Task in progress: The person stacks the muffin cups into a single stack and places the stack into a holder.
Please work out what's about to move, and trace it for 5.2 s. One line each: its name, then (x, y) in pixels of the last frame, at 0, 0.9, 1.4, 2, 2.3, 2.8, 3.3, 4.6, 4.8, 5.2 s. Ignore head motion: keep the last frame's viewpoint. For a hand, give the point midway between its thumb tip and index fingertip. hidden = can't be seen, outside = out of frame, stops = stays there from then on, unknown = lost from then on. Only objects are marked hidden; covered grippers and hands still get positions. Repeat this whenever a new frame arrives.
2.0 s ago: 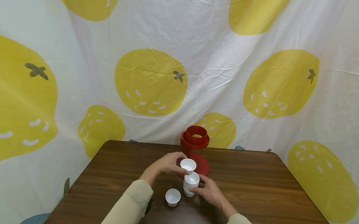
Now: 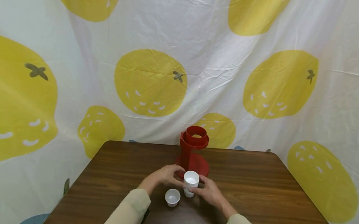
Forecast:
white paper muffin cup: (172, 198) (172, 198) (172, 198) (172, 198) (172, 197) (171, 190) (174, 179) (182, 165) (184, 165) (188, 165)
left hand: (187, 176) (175, 182) (173, 189) (174, 193) (174, 193) (174, 185) (176, 176) (183, 163) (185, 163) (189, 163)

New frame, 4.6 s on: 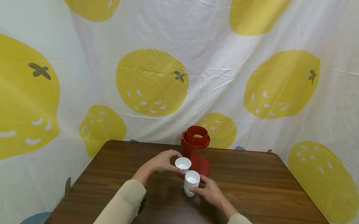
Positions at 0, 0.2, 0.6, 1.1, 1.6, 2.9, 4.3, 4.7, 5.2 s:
white paper muffin cup: (183, 165) (185, 165) (189, 165) (192, 168) (193, 172) (193, 177) (198, 136) (202, 115) (200, 111)
stack of white muffin cups: (191, 185) (192, 185) (191, 185) (191, 186) (192, 186) (191, 185) (197, 145) (201, 124) (200, 119)
left hand: (184, 162) (186, 162) (190, 163) (193, 166) (193, 169) (190, 179) (196, 142) (200, 124) (200, 120)
right hand: (193, 178) (193, 178) (193, 178) (193, 178) (193, 178) (194, 178) (199, 142) (202, 123) (201, 117)

